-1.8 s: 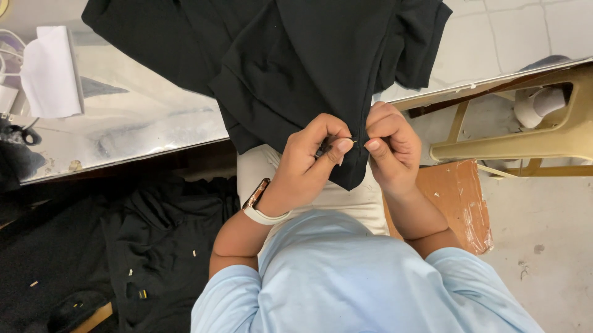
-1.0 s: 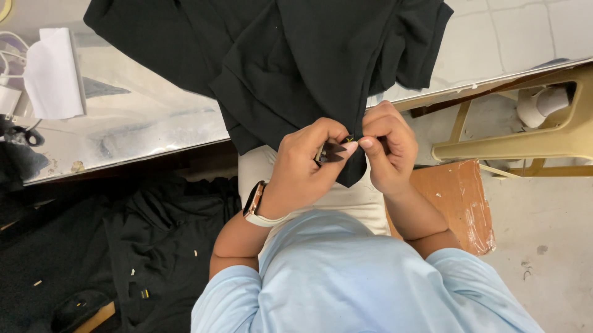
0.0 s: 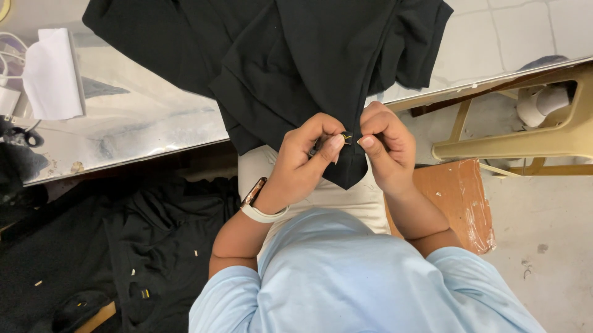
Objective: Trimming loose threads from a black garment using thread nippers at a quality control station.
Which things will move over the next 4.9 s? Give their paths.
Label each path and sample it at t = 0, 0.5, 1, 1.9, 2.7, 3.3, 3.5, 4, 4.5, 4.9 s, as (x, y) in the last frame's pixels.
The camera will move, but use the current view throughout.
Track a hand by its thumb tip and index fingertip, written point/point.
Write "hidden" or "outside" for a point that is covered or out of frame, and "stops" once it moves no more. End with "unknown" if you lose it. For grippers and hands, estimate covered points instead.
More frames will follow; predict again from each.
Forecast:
black thread nippers: (321, 148) (319, 150) (327, 149) (321, 149) (329, 149) (326, 151) (322, 153) (327, 164) (323, 160) (327, 172)
left hand: (339, 135)/(345, 144) (337, 136)/(345, 143) (345, 137)/(343, 144) (344, 134)/(341, 141) (351, 136)/(349, 146) (348, 139)/(345, 147) (343, 142)/(342, 150) (339, 149)/(338, 161) (339, 149)/(337, 157) (339, 153)/(338, 150)
right hand: (365, 134)/(363, 143) (377, 131)/(357, 141) (369, 129)/(367, 138) (457, 94)/(441, 108) (432, 92)/(428, 96) (433, 89)/(414, 97) (438, 120)/(423, 133) (361, 142)/(357, 149) (360, 140)/(358, 147) (373, 120)/(369, 129)

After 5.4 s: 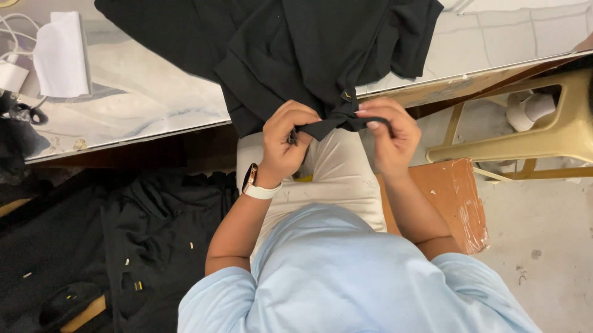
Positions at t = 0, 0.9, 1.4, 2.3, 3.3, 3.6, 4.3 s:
black short-sleeved shirt: (287, 48) (288, 46) (295, 48) (293, 44) (296, 40) (302, 50) (308, 44)
black thread nippers: (293, 138) (311, 87) (315, 94) (312, 82) (222, 117) (192, 128) (182, 132)
left hand: (310, 124)/(322, 121) (301, 93)/(302, 88) (300, 107)/(309, 93) (318, 86)/(309, 85) (252, 76)/(260, 70) (203, 114)/(198, 117) (188, 125)/(188, 137)
right hand: (369, 118)/(360, 115) (350, 68)/(359, 71) (344, 81)/(347, 85) (331, 92)/(341, 92) (328, 94)/(328, 81) (422, 69)/(420, 59) (459, 49)/(453, 43)

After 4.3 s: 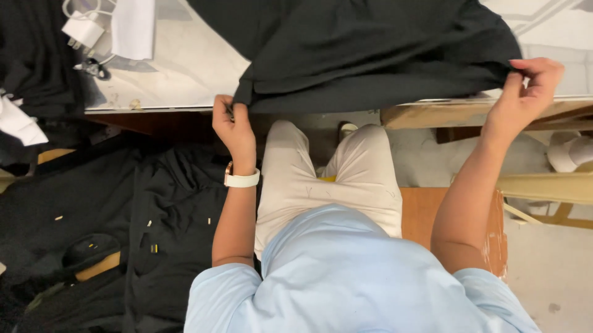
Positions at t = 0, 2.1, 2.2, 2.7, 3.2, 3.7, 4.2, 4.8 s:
black short-sleeved shirt: (366, 46) (353, 11) (336, 23) (334, 29) (329, 35) (336, 31) (339, 32) (333, 33)
black thread nippers: (230, 111) hidden hidden (203, 69) (202, 60) (208, 59) (244, 46) (416, 70)
left hand: (236, 105)/(234, 116) (202, 2)/(205, 7) (212, 33)/(212, 42) (216, 55)/(213, 60) (214, 49)/(211, 55) (219, 50)/(217, 57) (262, 38)/(249, 29) (419, 77)/(410, 68)
right hand: (518, 74)/(513, 67) (476, 31)/(488, 9) (487, 36)/(503, 16) (539, 35)/(512, 34) (430, 92)/(430, 92) (448, 76)/(453, 77) (456, 64)/(456, 69) (446, 62)/(442, 67)

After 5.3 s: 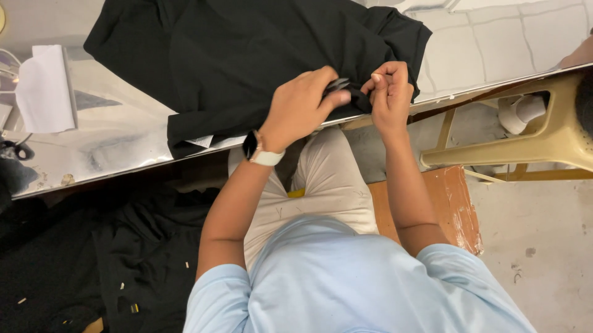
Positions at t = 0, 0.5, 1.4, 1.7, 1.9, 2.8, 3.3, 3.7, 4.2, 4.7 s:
black short-sleeved shirt: (259, 60) (258, 64) (273, 72) (273, 72) (277, 77) (254, 64) (261, 56) (261, 48) (273, 68) (273, 68)
black thread nippers: (335, 86) (290, 87) (156, 159) (135, 188) (155, 162) (113, 139) (147, 137) (126, 142) (103, 149) (89, 153)
left hand: (348, 102)/(332, 90) (305, 95)/(301, 93) (176, 138)/(175, 143) (152, 177)/(146, 171) (170, 152)/(159, 154) (127, 121)/(133, 117) (167, 121)/(170, 115) (165, 94)/(161, 106) (126, 136)/(98, 136) (108, 135)/(97, 137)
right hand: (378, 71)/(377, 78) (388, 68)/(385, 75) (411, 95)/(414, 79) (401, 105)/(412, 69) (411, 74)/(417, 76) (385, 46)/(382, 38) (379, 14)/outside unknown

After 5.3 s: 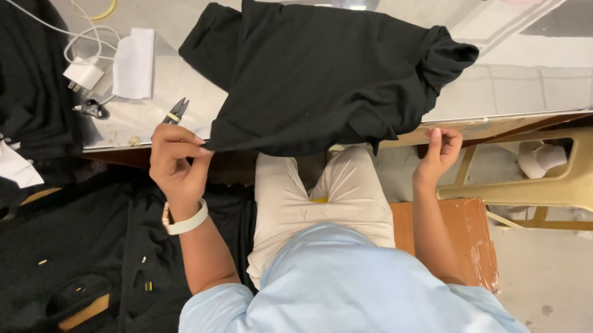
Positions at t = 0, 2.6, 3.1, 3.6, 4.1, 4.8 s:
black short-sleeved shirt: (324, 76) hidden hidden (313, 31) (309, 64) (367, 104)

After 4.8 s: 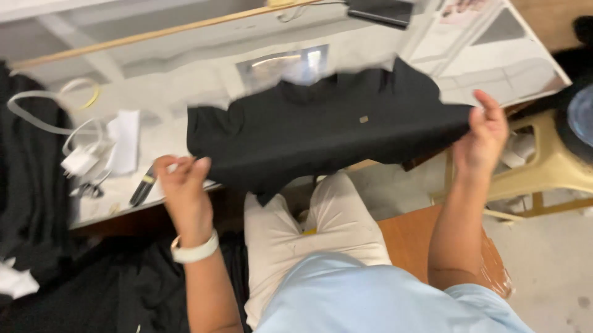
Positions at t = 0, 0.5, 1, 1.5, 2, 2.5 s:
black short-sleeved shirt: (324, 130) (468, 78) (454, 37) (447, 43) stops
left hand: (206, 158)/(182, 160) outside outside (335, 208)/(334, 208) (249, 285)/(232, 278) (233, 276)/(235, 280)
right hand: (470, 109)/(477, 93) outside (530, 93)/(524, 88) unknown

